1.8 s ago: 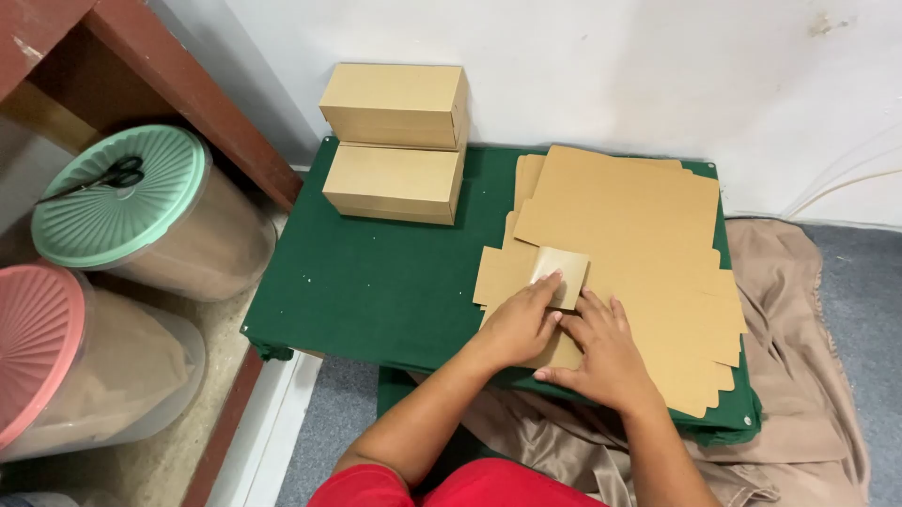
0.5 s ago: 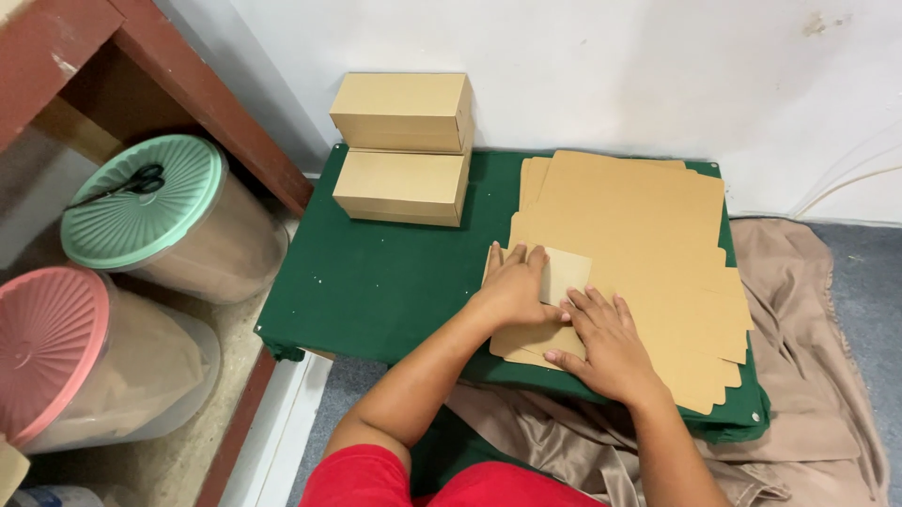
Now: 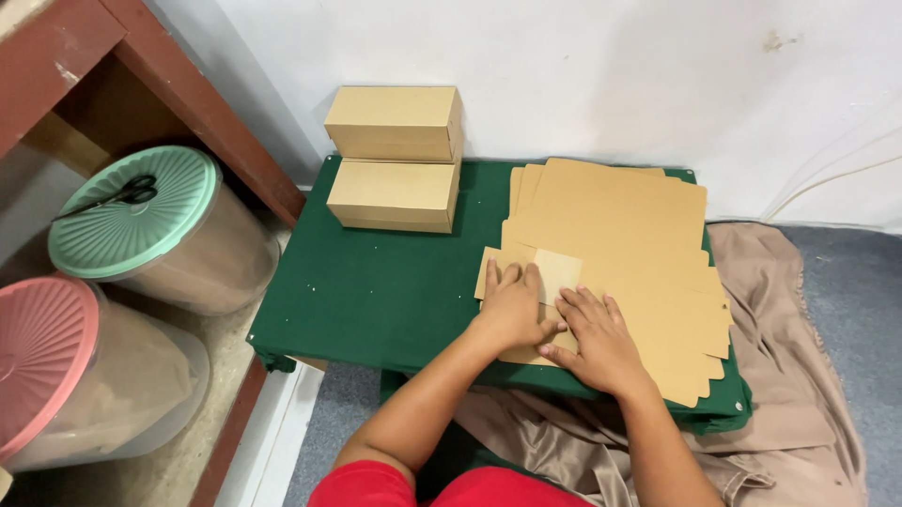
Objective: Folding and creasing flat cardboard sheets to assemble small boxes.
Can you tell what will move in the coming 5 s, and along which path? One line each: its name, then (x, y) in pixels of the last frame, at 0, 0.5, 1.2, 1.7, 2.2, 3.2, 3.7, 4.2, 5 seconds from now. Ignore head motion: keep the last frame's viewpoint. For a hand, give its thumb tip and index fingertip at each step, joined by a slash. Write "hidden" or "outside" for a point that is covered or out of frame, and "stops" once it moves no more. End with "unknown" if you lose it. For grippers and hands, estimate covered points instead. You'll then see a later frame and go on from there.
flat die-cut brown cardboard box sheet: (609, 279) (607, 281) (605, 278) (604, 277) (604, 277) (602, 276) (604, 278) (601, 280) (590, 277)
left hand: (558, 326)/(532, 271) (510, 316)/(488, 279) (515, 338)/(501, 295) (535, 350)/(519, 302) (548, 360)/(542, 315) (560, 395)/(535, 325) (575, 368)/(543, 297) (568, 400)/(542, 325) (528, 301)/(525, 279)
right hand: (539, 352)/(557, 304) (541, 356)/(557, 308) (541, 353)/(556, 307) (539, 352)/(555, 305) (545, 352)/(555, 305) (545, 348)/(540, 323) (547, 351)/(547, 329) (546, 354)/(545, 336) (541, 322)/(542, 287)

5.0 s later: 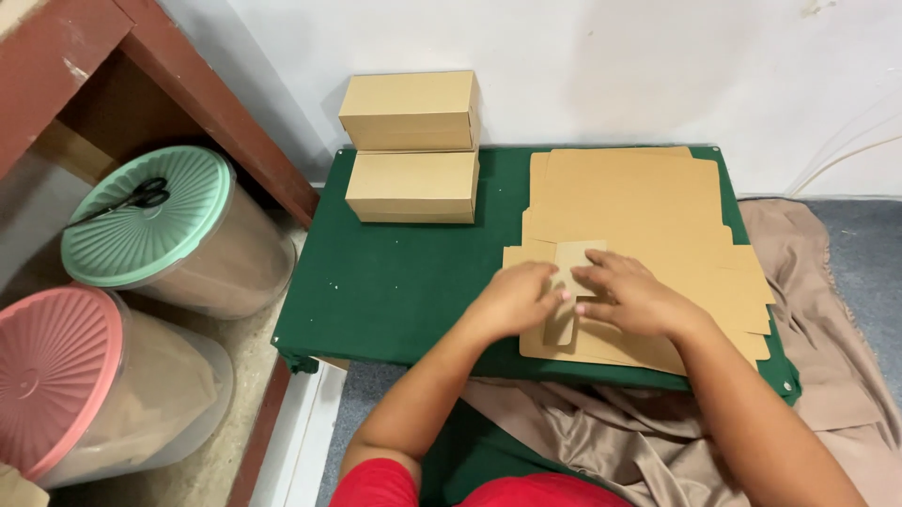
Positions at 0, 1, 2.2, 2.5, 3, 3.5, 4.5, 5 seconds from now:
left hand: (565, 291)/(558, 269) (538, 220)/(528, 209) (563, 221)/(565, 195) (569, 231)/(571, 202) (567, 233)/(561, 211) (569, 240)/(565, 224) (560, 226)/(555, 202) (572, 254)/(571, 237)
right hand: (578, 312)/(575, 276) (556, 246)/(574, 207) (560, 247)/(584, 196) (572, 253)/(578, 206) (564, 252)/(576, 211) (564, 253)/(578, 213) (568, 257)/(578, 216) (580, 269)/(584, 234)

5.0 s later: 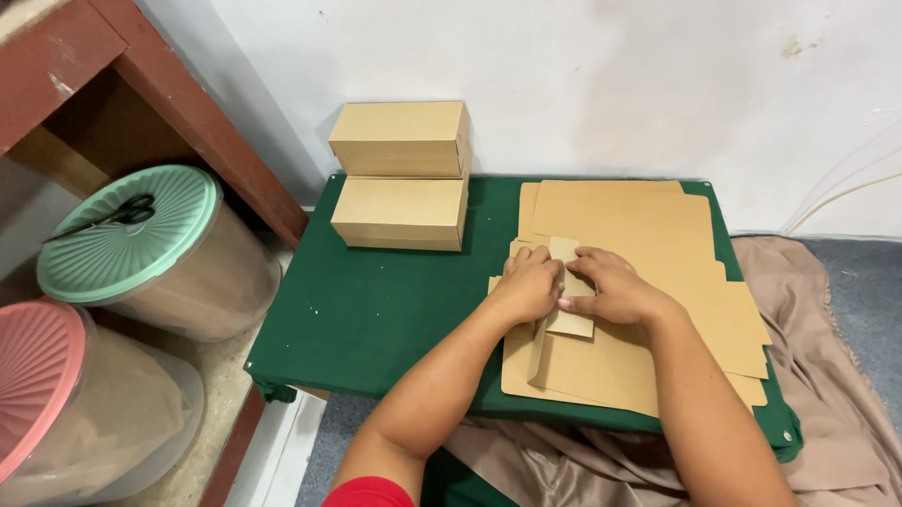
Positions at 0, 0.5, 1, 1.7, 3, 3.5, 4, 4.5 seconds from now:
flat die-cut brown cardboard box sheet: (626, 296) (627, 298) (621, 300) (637, 315) stops
left hand: (558, 289)/(558, 272) (570, 288)/(562, 265) (578, 299)/(565, 264) (573, 289)/(560, 263) (552, 255)/(547, 218) (563, 269)/(563, 235) (545, 262)/(545, 230) (561, 266)/(553, 237)
right hand: (564, 306)/(570, 269) (584, 288)/(576, 256) (585, 262)/(587, 236) (568, 253)/(569, 225) (560, 269)/(573, 224) (565, 269)/(571, 224) (561, 268)/(564, 242) (562, 268)/(564, 244)

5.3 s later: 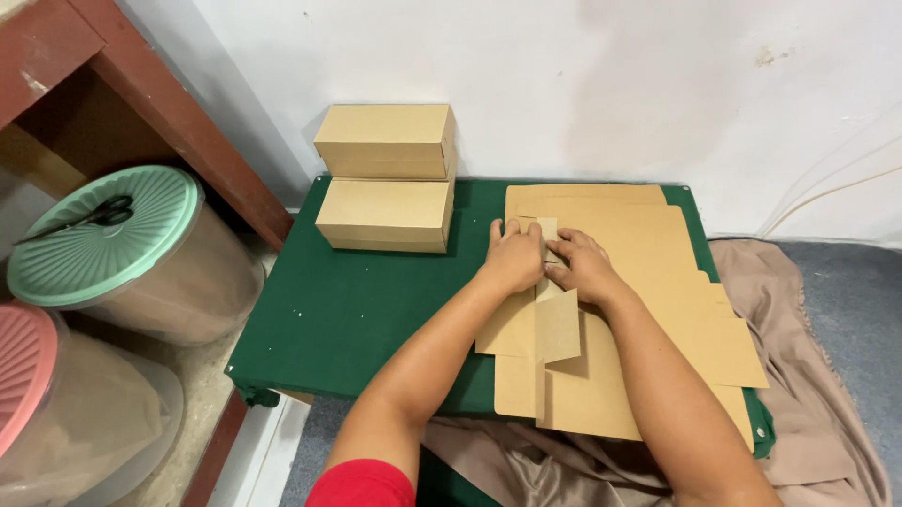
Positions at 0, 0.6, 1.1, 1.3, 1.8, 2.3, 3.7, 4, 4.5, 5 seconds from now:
left hand: (544, 264)/(536, 243) (529, 265)/(530, 260) (523, 257)/(526, 235) (532, 251)/(522, 219) (533, 237)/(516, 207) (531, 234)/(526, 194) (551, 237)/(525, 197) (551, 237)/(526, 193) (553, 239)/(537, 215) (547, 249)/(539, 238)

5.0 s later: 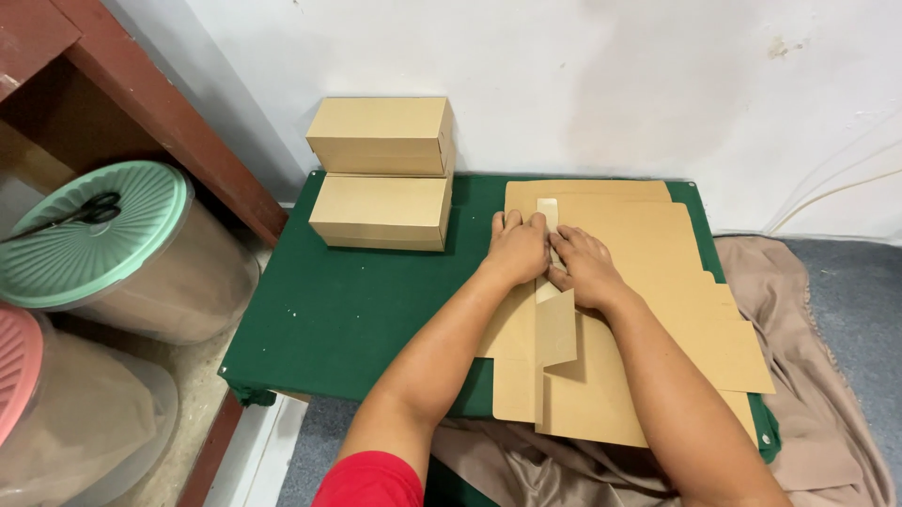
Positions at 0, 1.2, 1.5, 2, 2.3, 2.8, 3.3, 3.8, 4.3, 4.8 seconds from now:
flat die-cut brown cardboard box sheet: (615, 315) (624, 319) (615, 318) (591, 297) (579, 286) stops
left hand: (546, 249)/(538, 238) (564, 271)/(542, 233) (572, 286)/(564, 248) (541, 256)/(535, 229) (546, 234)/(533, 214) (598, 322)/(600, 277) (580, 277)/(594, 248) (637, 400)/(638, 359) (644, 396)/(637, 343) (643, 392)/(633, 361)
right hand: (545, 270)/(551, 236) (637, 333)/(643, 299) (620, 338)/(626, 309) (590, 309)/(595, 281) (575, 293)/(582, 268) (632, 323)/(620, 299) (684, 330)/(679, 308) (725, 332)/(721, 317) (685, 349)/(682, 340) (673, 361)/(688, 338)

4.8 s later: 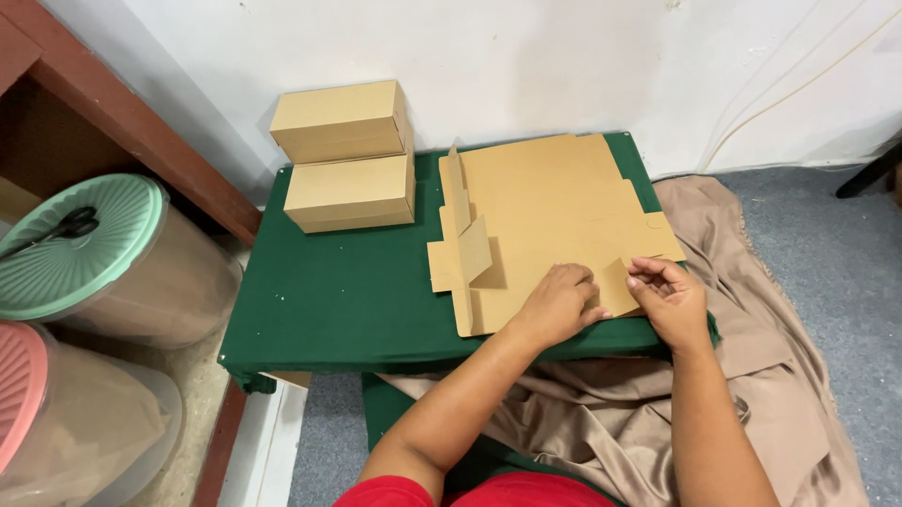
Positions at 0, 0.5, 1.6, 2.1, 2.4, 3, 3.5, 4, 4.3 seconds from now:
left hand: (607, 313)/(597, 290) (607, 315)/(591, 291) (582, 314)/(592, 295) (585, 320)/(593, 295) (594, 327)/(593, 293) (595, 326)/(592, 294) (595, 327)/(592, 296) (595, 331)/(594, 298) (601, 315)/(594, 302)
right hand: (628, 280)/(637, 258) (619, 292)/(622, 266) (613, 299)/(602, 294) (599, 300)/(597, 292) (599, 296)/(596, 283) (609, 330)/(608, 317) (613, 340)/(609, 323) (599, 299)/(610, 296) (629, 267)/(642, 256)

